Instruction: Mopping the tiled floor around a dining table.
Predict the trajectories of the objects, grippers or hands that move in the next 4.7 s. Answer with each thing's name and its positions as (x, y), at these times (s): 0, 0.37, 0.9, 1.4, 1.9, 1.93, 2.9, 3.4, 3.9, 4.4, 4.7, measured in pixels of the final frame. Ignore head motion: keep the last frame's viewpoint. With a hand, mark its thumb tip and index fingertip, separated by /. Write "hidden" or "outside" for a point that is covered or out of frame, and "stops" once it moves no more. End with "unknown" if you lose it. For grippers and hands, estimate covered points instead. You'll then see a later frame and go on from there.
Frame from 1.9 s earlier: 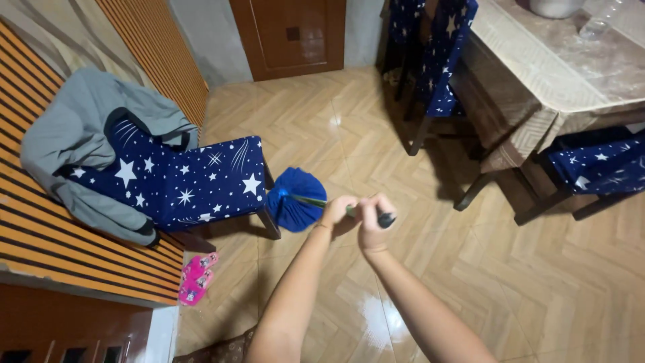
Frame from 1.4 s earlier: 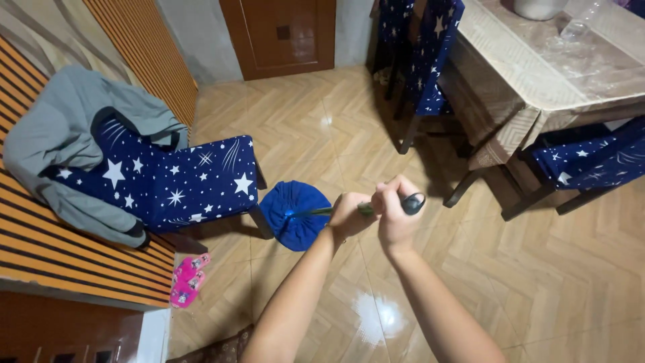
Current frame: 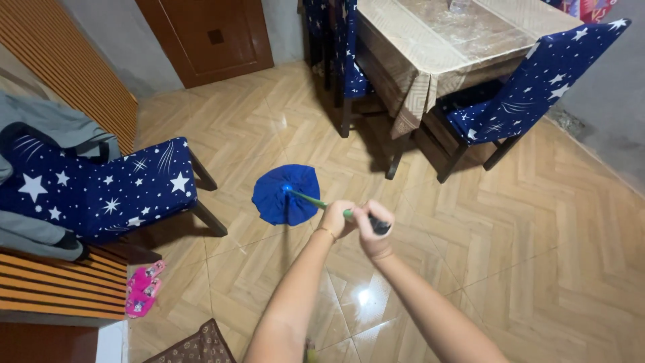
blue mop with green handle: (297, 195) (279, 196) (240, 149) (190, 142) (214, 118) (216, 117) (279, 101) (269, 93) (261, 101) (270, 118) (269, 130)
left hand: (356, 216)/(353, 219) (340, 202)/(338, 197) (283, 160)/(285, 165) (266, 123)/(263, 134) (270, 137)/(269, 139) (274, 138)/(272, 140) (320, 123)/(317, 127) (304, 110)/(302, 114) (311, 108)/(313, 109) (309, 157)/(304, 156) (318, 123)/(325, 124)
right hand: (358, 209)/(363, 220) (331, 177)/(339, 183) (263, 156)/(266, 162) (237, 94)/(241, 105) (248, 120)/(254, 129) (254, 120)/(258, 129) (306, 102)/(310, 110) (285, 86)/(288, 95) (284, 68)/(287, 79) (291, 140)/(294, 149) (299, 99)/(303, 110)

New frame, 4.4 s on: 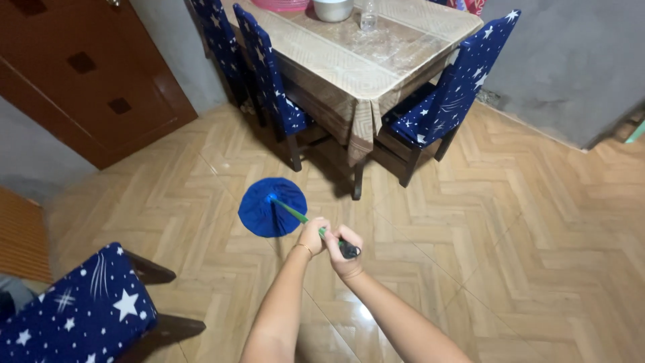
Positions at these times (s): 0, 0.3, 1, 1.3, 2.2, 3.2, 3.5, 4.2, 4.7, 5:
blue mop with green handle: (281, 205) (308, 237) (391, 218) (409, 212) (362, 139) (398, 175) (458, 222) (483, 198) (478, 167) (449, 145)
left hand: (333, 233)/(327, 233) (354, 202)/(365, 202) (419, 215)/(417, 222) (452, 197)/(453, 197) (400, 163)/(392, 165) (454, 174)/(449, 176) (534, 206)/(518, 211) (500, 226)/(493, 226) (515, 195)/(508, 193) (468, 192)/(464, 189)
right hand: (328, 233)/(335, 244) (356, 196)/(365, 209) (447, 223)/(455, 235) (474, 190)/(480, 202) (398, 139)/(403, 148) (479, 146)/(484, 159) (588, 184)/(594, 197) (542, 226)/(547, 235) (537, 176)/(541, 184) (490, 182)/(494, 189)

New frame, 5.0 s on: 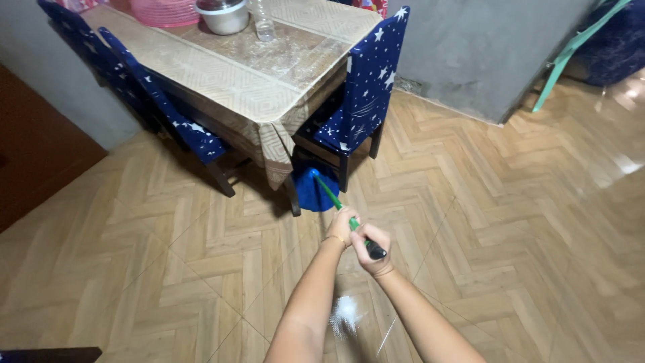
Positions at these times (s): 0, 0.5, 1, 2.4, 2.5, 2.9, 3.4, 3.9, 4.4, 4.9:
blue mop with green handle: (321, 184) (288, 183) (283, 188) (315, 161) (323, 161) (387, 177) (411, 194) (491, 272) (466, 271) outside
left hand: (360, 224)/(357, 222) (333, 212)/(330, 212) (346, 196)/(339, 200) (352, 184)/(346, 184) (356, 189)/(352, 189) (432, 166)/(426, 173) (451, 205)/(442, 205) (534, 221)/(523, 223) (497, 280)/(487, 276) (565, 280)/(559, 278)
right hand: (358, 231)/(363, 239) (321, 216)/(328, 224) (336, 183)/(342, 195) (348, 174)/(355, 184) (361, 181)/(367, 189) (451, 144)/(456, 155) (489, 194)/(497, 204) (603, 194)/(611, 211) (556, 299)/(561, 309) outside

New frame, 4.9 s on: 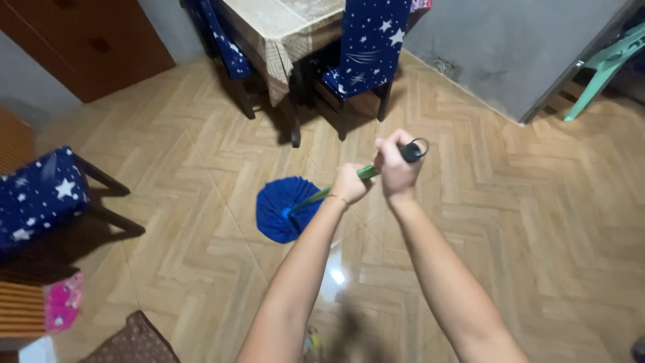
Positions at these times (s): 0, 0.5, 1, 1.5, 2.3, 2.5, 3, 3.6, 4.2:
blue mop with green handle: (297, 208) (316, 224) (360, 231) (387, 245) (432, 209) (441, 201) (403, 147) (385, 126) (379, 107)
left hand: (371, 180)/(370, 179) (384, 217)/(368, 220) (405, 209)/(402, 214) (443, 213)/(436, 215) (479, 198)/(471, 201) (488, 192)/(481, 194) (439, 180)/(431, 180) (428, 135)/(423, 138) (427, 110)/(424, 110)
right hand: (381, 139)/(386, 153) (398, 215)/(400, 225) (421, 213)/(429, 227) (456, 209)/(466, 222) (509, 194)/(515, 206) (530, 178)/(532, 193) (466, 173)/(468, 181) (443, 101)/(447, 112) (432, 63)/(435, 74)

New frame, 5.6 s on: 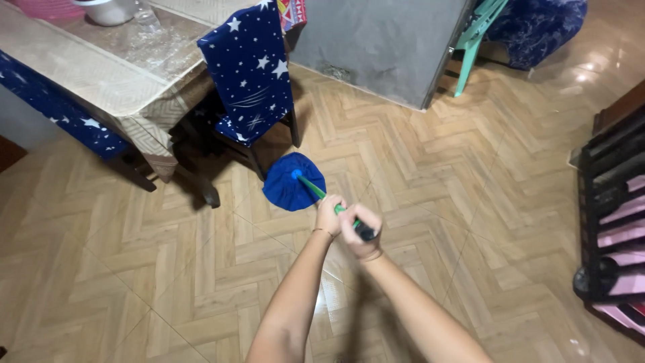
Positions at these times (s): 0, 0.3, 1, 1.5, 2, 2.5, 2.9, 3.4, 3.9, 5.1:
blue mop with green handle: (304, 182) (316, 204) (337, 194) (392, 264) (439, 283) (413, 248) (389, 210) (347, 139) (360, 130) (385, 57)
left hand: (347, 208)/(341, 209) (378, 211)/(377, 206) (382, 211)/(370, 210) (451, 242)/(442, 242) (486, 253)/(474, 259) (453, 248)/(439, 250) (428, 203)/(419, 206) (381, 171)/(371, 171) (413, 101)/(408, 107) (406, 66)/(402, 72)
right hand: (343, 214)/(349, 223) (396, 191)/(405, 173) (382, 213)/(386, 220) (517, 233)/(520, 249) (579, 270)/(582, 294) (510, 263)/(513, 277) (464, 191)/(467, 206) (394, 161)/(397, 168) (452, 40)/(455, 51) (435, 24)/(438, 33)

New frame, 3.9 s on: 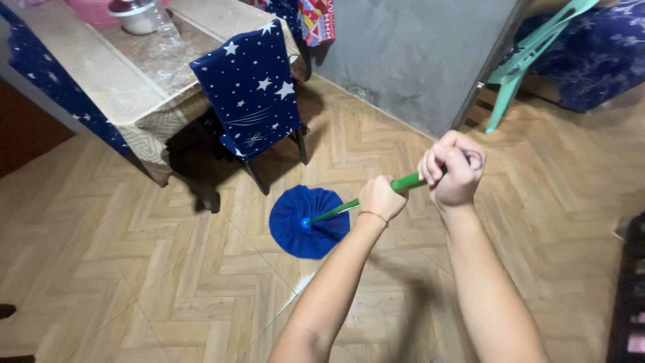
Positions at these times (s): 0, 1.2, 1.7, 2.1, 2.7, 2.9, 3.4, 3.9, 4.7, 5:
blue mop with green handle: (319, 218) (387, 119) (370, 74) (369, 59) (404, 35) (397, 42) (437, 29) (381, 30) (365, 14) (380, 14)
left hand: (404, 185)/(398, 189) (420, 126)/(414, 132) (409, 89)/(397, 92) (400, 71)/(393, 77) (430, 33)/(425, 38) (415, 56)/(409, 59) (456, 29)/(449, 35) (405, 50)/(401, 52) (386, 24)/(381, 29) (397, 19)/(392, 26)
right hand: (441, 145)/(442, 161) (451, 96)/(453, 107) (420, 60)/(421, 66) (416, 33)/(417, 39) outside (444, 19)/(444, 23) outside (431, 12)/(435, 17) outside outside

